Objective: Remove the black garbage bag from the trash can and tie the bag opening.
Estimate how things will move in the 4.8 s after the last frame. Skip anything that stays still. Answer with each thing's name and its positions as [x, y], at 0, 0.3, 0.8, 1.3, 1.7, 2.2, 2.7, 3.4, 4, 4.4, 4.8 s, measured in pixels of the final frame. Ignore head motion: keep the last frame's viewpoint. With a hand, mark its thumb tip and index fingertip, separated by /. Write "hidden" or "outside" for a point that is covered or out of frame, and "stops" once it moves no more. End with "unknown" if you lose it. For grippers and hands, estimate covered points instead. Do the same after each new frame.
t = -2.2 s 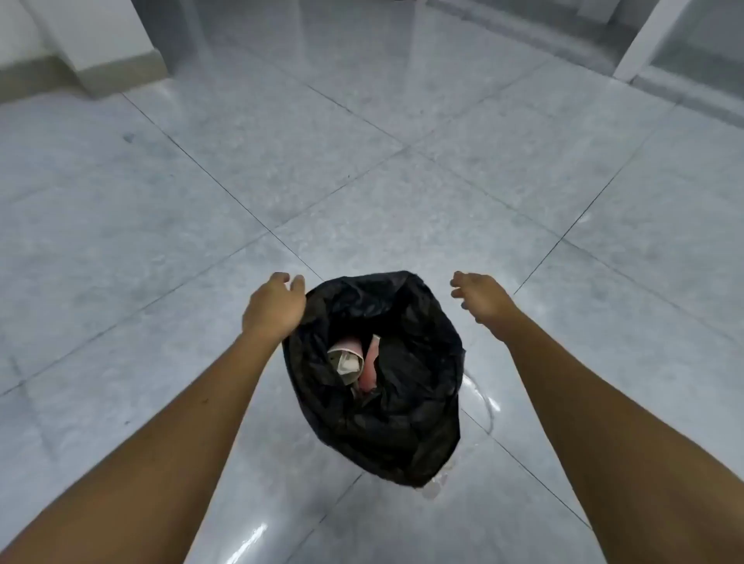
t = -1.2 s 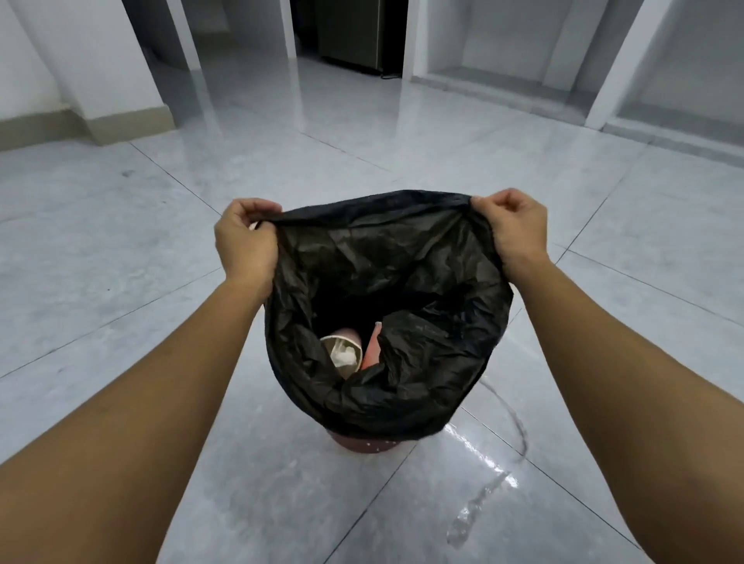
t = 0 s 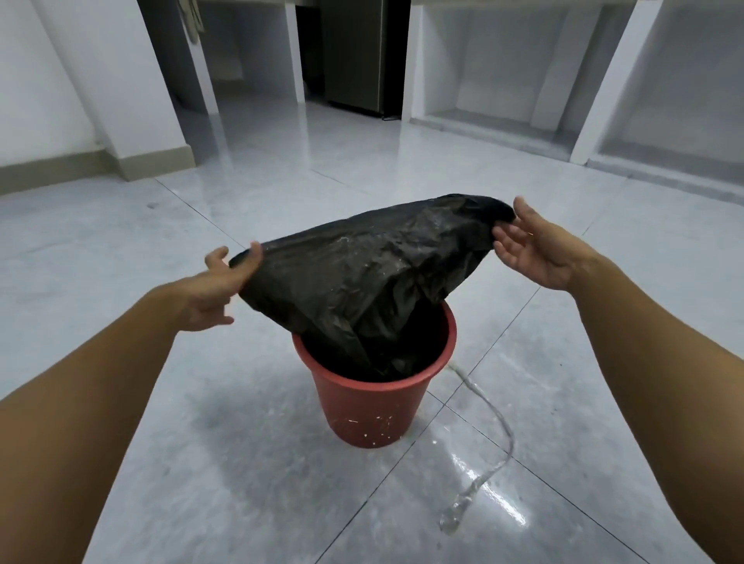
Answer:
black garbage bag: [374, 285] [376, 282] [373, 292] [377, 293] [377, 299] [374, 297] [379, 293] [374, 301] [368, 297] [394, 287] [365, 285]
clear plastic tie strip: [509, 451] [509, 451] [509, 451] [509, 451] [509, 451] [509, 451] [482, 429] [433, 332] [387, 242] [359, 253] [338, 261]
left hand: [268, 243]/[240, 253] [314, 262]/[246, 260] [347, 224]/[365, 250] [365, 266]/[381, 258] [388, 270]/[385, 252] [365, 262]/[370, 254] [363, 256]/[365, 265] [357, 268]/[366, 257] [323, 266]/[332, 272] [355, 250]/[359, 246] [308, 236]/[317, 242]
right hand: [511, 199]/[499, 213] [452, 233]/[488, 215] [391, 223]/[401, 221] [400, 227]/[398, 229] [384, 260]/[379, 258] [500, 384]/[500, 389] [481, 378]/[492, 382] [449, 266]/[449, 265] [421, 297]/[414, 294] [377, 253]/[366, 243] [370, 260]/[363, 248]

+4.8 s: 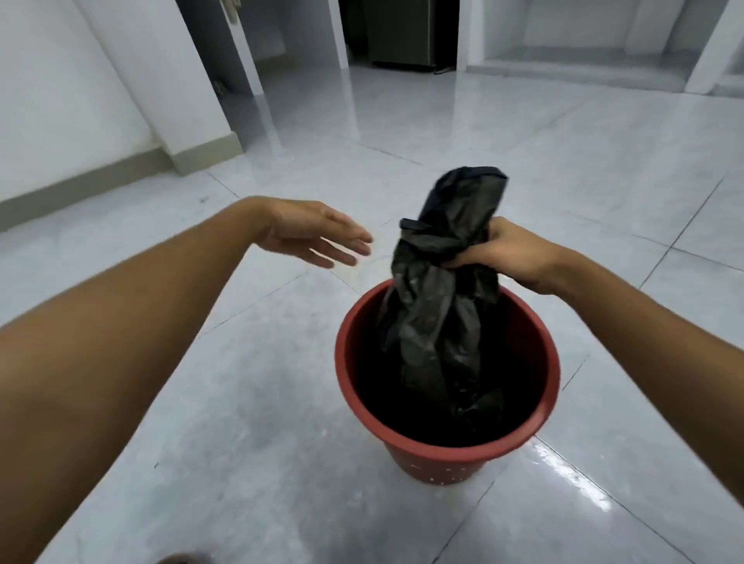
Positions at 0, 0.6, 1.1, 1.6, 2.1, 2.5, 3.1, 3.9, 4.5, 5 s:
black garbage bag: [448, 320] [480, 318] [460, 314] [466, 330] [463, 336] [455, 347] [445, 345] [445, 342] [436, 336] [446, 344]
clear plastic tie strip: [392, 256] [366, 262] [429, 94] [433, 308] [453, 285] [464, 291] [453, 286] [586, 409] [551, 403] [493, 350]
left hand: [359, 241]/[369, 245] [372, 301]/[372, 296] [416, 117]/[432, 111] [453, 288]/[466, 278] [465, 259]/[470, 238] [462, 331]/[491, 248] [466, 316]/[486, 293] [461, 287]/[476, 278] [448, 254]/[417, 244] [441, 276]/[435, 294]
right hand: [441, 268]/[431, 252] [529, 287]/[479, 270] [473, 266]/[481, 260] [481, 278]/[545, 190] [489, 286]/[504, 290] [489, 279]/[493, 282] [532, 297]/[497, 244] [512, 298]/[485, 306] [469, 301]/[461, 328] [467, 297]/[452, 305]

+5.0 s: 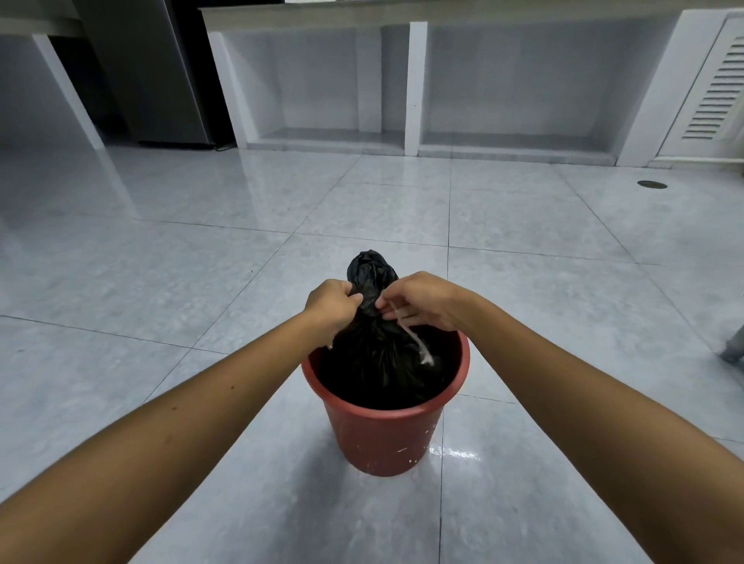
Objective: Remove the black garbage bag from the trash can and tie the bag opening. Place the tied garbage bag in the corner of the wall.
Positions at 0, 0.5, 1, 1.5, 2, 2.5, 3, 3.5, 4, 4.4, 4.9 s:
black garbage bag: [381, 340] [383, 346] [383, 348] [385, 347] [389, 353] [386, 349] [389, 336] outside hidden hidden outside
clear plastic tie strip: [409, 331] [375, 339] [373, 328] [373, 326] [400, 324] [398, 312] [402, 313] outside hidden hidden outside
left hand: [358, 292]/[357, 308] [372, 307]/[362, 317] [375, 303]/[378, 301] [376, 328]/[373, 311] [333, 328]/[348, 324] [383, 275]/[382, 307] [381, 296]/[370, 304] outside/[216, 0] unknown
right hand: [382, 300]/[375, 308] [377, 299]/[370, 303] [375, 297]/[373, 298] [398, 321]/[392, 312] [467, 314]/[467, 316] [401, 273]/[413, 290] [406, 297]/[418, 297] outside unknown

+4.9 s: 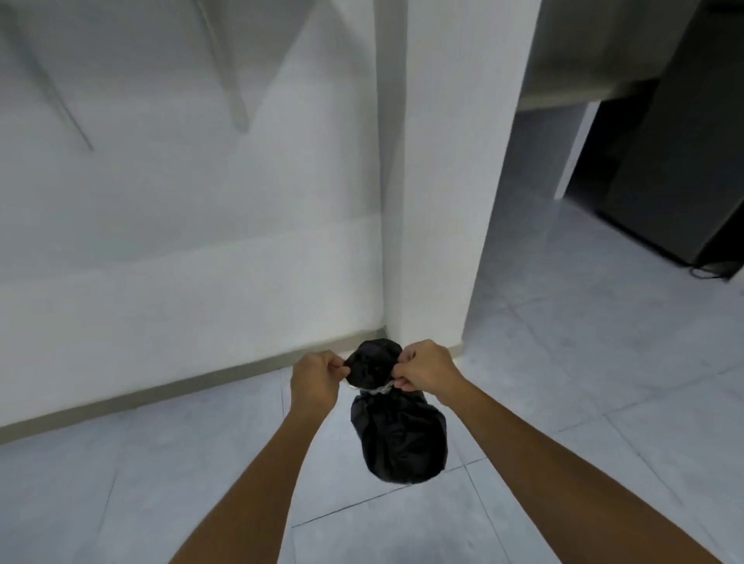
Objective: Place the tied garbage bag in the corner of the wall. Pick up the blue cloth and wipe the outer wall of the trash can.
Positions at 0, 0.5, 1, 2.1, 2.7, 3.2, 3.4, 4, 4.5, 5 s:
black garbage bag: [395, 419] [377, 356] stops
clear plastic tie strip: [378, 391] [369, 334] [363, 339] hidden hidden hidden hidden hidden hidden hidden
left hand: [346, 369]/[343, 370] [360, 330]/[359, 331] [355, 336]/[350, 333] outside unknown
right hand: [395, 376]/[396, 372] [383, 333]/[381, 333] [370, 338]/[376, 337] outside unknown

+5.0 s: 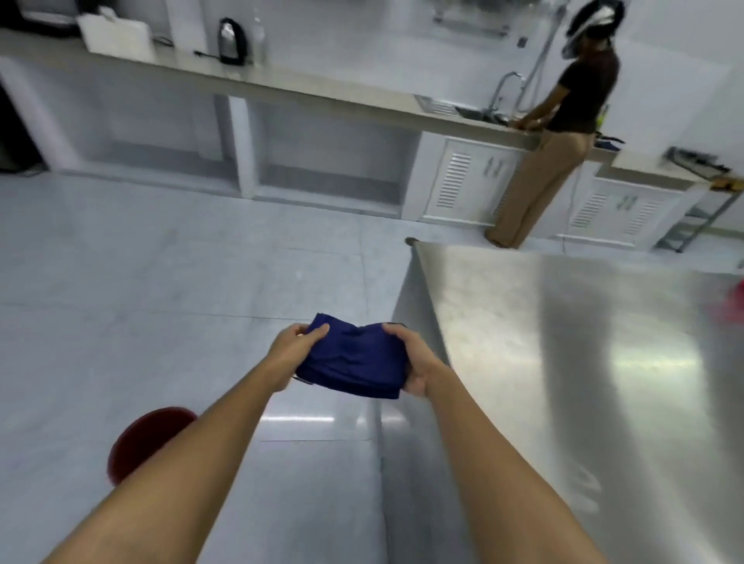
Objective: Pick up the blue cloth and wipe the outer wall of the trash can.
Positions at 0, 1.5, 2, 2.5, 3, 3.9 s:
red plastic trash can: [146, 440] [148, 466] [146, 463] [137, 465] [139, 460] [154, 452]
blue cloth: [353, 358] [196, 418] [150, 431] [149, 439] [161, 439] [191, 425]
left hand: [326, 325]/[321, 331] [145, 468]/[145, 453] [124, 453]/[121, 438] [113, 449]/[114, 436] [117, 442]/[113, 430] [125, 456]/[120, 437]
right hand: [375, 331]/[367, 342] [180, 410]/[182, 417] [139, 439]/[134, 420] [141, 446]/[135, 431] [154, 436]/[150, 426] [183, 413]/[187, 424]

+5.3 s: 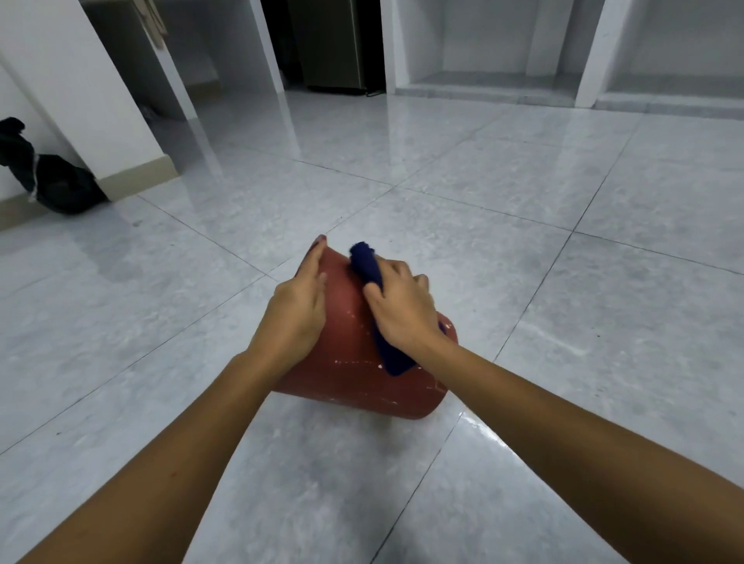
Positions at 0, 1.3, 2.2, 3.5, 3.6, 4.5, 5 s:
red plastic trash can: [358, 337] [366, 326] [366, 330] [354, 342] [353, 340] [379, 333] [367, 325]
blue cloth: [378, 314] [439, 335] [391, 307] [427, 333] [447, 344] [391, 299] [447, 342]
left hand: [326, 269]/[328, 228] [305, 323]/[311, 269] [334, 270]/[331, 233] [290, 300]/[292, 270] [275, 321]/[278, 309] [333, 298]/[335, 276] [310, 283]/[303, 282]
right hand: [373, 282]/[368, 259] [444, 299]/[439, 290] [395, 270]/[389, 252] [428, 296]/[419, 298] [449, 311]/[441, 324] [390, 254]/[381, 236] [458, 313]/[462, 288]

